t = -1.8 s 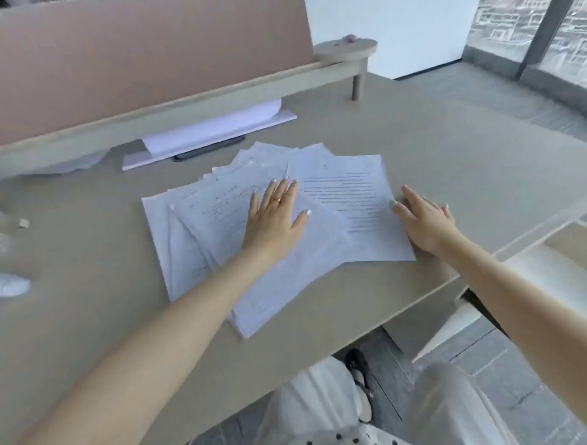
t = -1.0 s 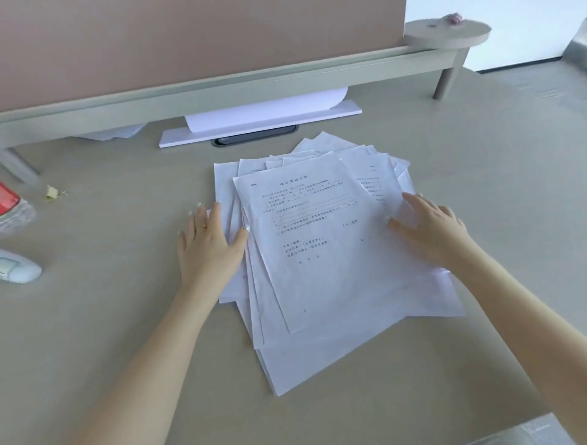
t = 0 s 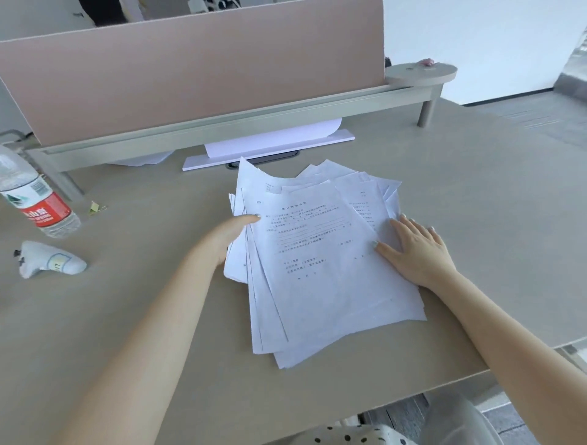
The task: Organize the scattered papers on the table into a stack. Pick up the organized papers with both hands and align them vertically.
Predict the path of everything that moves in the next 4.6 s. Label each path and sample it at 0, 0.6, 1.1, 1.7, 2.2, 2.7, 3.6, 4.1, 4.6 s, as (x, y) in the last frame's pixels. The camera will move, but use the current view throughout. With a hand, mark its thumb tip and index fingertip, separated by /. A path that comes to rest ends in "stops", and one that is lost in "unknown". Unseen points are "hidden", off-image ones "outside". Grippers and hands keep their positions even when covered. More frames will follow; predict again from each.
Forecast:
stack of white printed papers: (321, 257) (345, 225) (366, 105) (374, 137) (370, 140) (375, 122) (371, 64) (388, 75) (384, 79)
left hand: (266, 215)/(259, 221) (290, 219)/(286, 202) (286, 122)/(280, 101) (304, 135)/(300, 125) (302, 132)/(302, 124) (314, 120)/(317, 114) (315, 77)/(317, 73) (307, 70)/(305, 75) (301, 88)/(304, 81)
right hand: (377, 241)/(391, 217) (409, 198)/(423, 191) (443, 100)/(439, 87) (507, 58)/(485, 69) (560, 45)/(536, 45) (504, 16)/(505, 33) (428, 50)/(423, 53) (441, 56)/(432, 58) (443, 57)/(433, 59)

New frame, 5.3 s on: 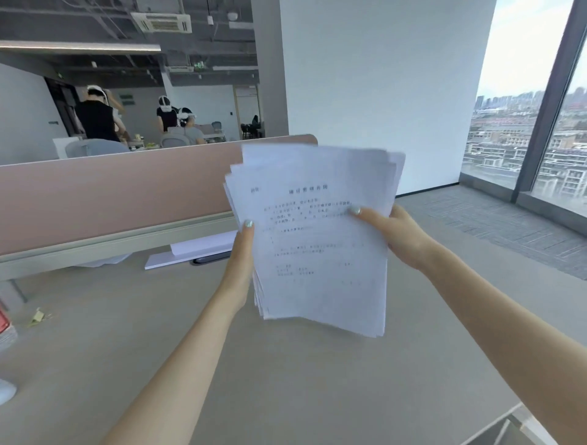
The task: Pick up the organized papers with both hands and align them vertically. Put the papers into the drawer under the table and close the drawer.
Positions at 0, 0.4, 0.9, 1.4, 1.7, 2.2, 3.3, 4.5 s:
stack of white printed papers: (316, 234) (325, 214) (329, 239) (340, 229) (349, 273) (445, 313) outside outside
left hand: (255, 217)/(268, 213) (270, 216)/(285, 211) (276, 255)/(295, 253) (304, 259)/(315, 259) (317, 321)/(322, 321) (401, 333)/(411, 333) outside outside
right hand: (353, 208)/(347, 206) (368, 201)/(357, 203) (373, 241)/(360, 243) (379, 239)/(370, 253) (383, 315)/(373, 317) (503, 354)/(486, 349) outside outside

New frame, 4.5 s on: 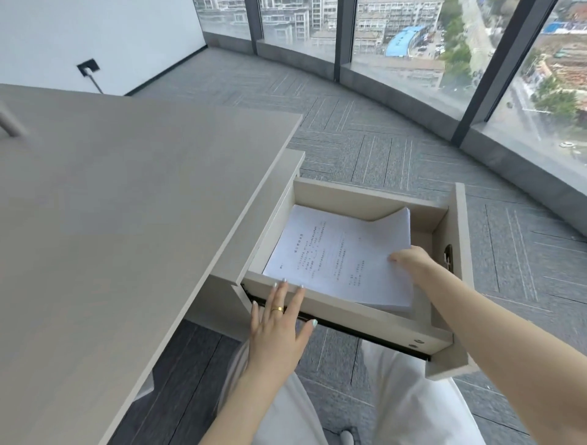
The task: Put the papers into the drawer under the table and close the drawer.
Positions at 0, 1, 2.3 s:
beige desk drawer: (358, 271) (352, 283) (275, 244)
left hand: (312, 315)/(301, 279) (301, 316)/(295, 275) (188, 283)/(158, 249)
right hand: (392, 260)/(390, 257) (436, 355)/(458, 312) (260, 296)/(239, 257)

